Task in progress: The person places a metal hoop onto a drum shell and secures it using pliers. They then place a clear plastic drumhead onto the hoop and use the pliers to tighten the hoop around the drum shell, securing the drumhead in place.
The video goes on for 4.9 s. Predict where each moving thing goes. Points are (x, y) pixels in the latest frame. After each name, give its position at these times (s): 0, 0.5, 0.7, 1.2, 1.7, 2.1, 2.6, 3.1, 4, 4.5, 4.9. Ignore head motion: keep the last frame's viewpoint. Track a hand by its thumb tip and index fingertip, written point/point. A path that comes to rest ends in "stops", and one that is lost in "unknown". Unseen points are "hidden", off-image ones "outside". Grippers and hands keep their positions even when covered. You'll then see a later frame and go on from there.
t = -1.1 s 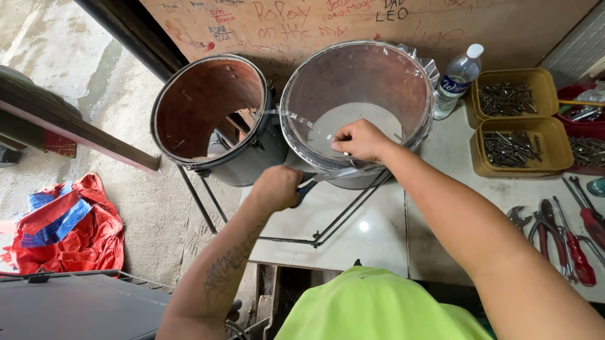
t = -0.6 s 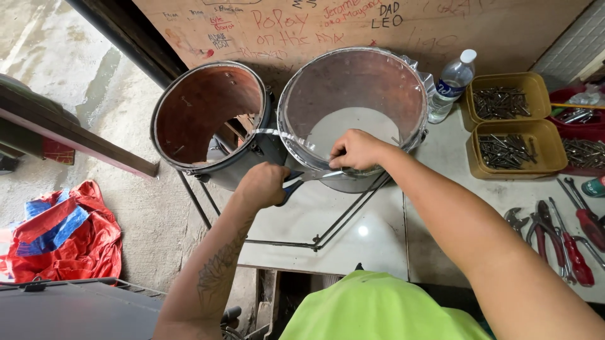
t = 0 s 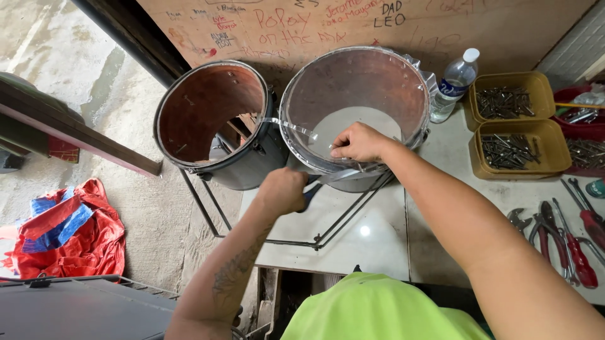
blue-handled scissors: (321, 179) (303, 172) (304, 172) (318, 177) (320, 177) (294, 172) (312, 175) (320, 178) (302, 174) (315, 176) (324, 178)
left hand: (304, 195)/(300, 190) (278, 185)/(278, 180) (275, 184)/(277, 181) (289, 192)/(290, 191) (295, 195)/(296, 191) (268, 186)/(270, 182) (286, 193)/(284, 190) (297, 195)/(296, 192) (276, 188)/(281, 180) (289, 192)/(288, 189) (303, 197)/(300, 192)
right hand: (332, 155)/(334, 153) (321, 168)/(330, 154) (329, 170)/(330, 166) (332, 159)/(335, 157) (337, 137)/(338, 138) (332, 164)/(332, 163) (334, 158)/(335, 156) (332, 152)/(334, 152) (333, 168)/(332, 166) (333, 154)/(334, 153) (336, 142)/(337, 141)

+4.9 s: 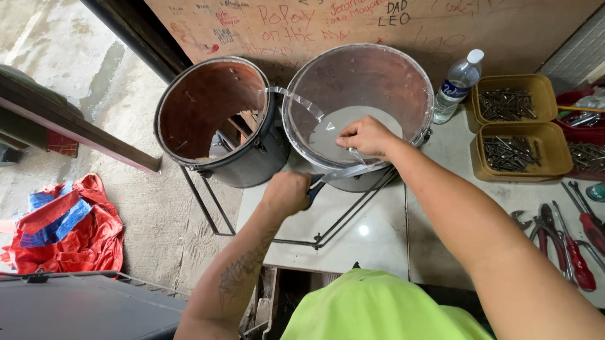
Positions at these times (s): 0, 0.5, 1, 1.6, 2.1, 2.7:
blue-handled scissors: (326, 178) (301, 177) (315, 180) (325, 180) (331, 182) (302, 172)
left hand: (304, 197)/(301, 191) (271, 191)/(275, 186) (287, 195)/(288, 192) (299, 196)/(299, 193) (309, 200)/(309, 193) (268, 184)/(283, 177)
right hand: (339, 141)/(340, 141) (334, 183)/(333, 172) (334, 166)/(336, 164) (335, 160)/(337, 159) (336, 154)/(338, 154) (328, 167)/(330, 165)

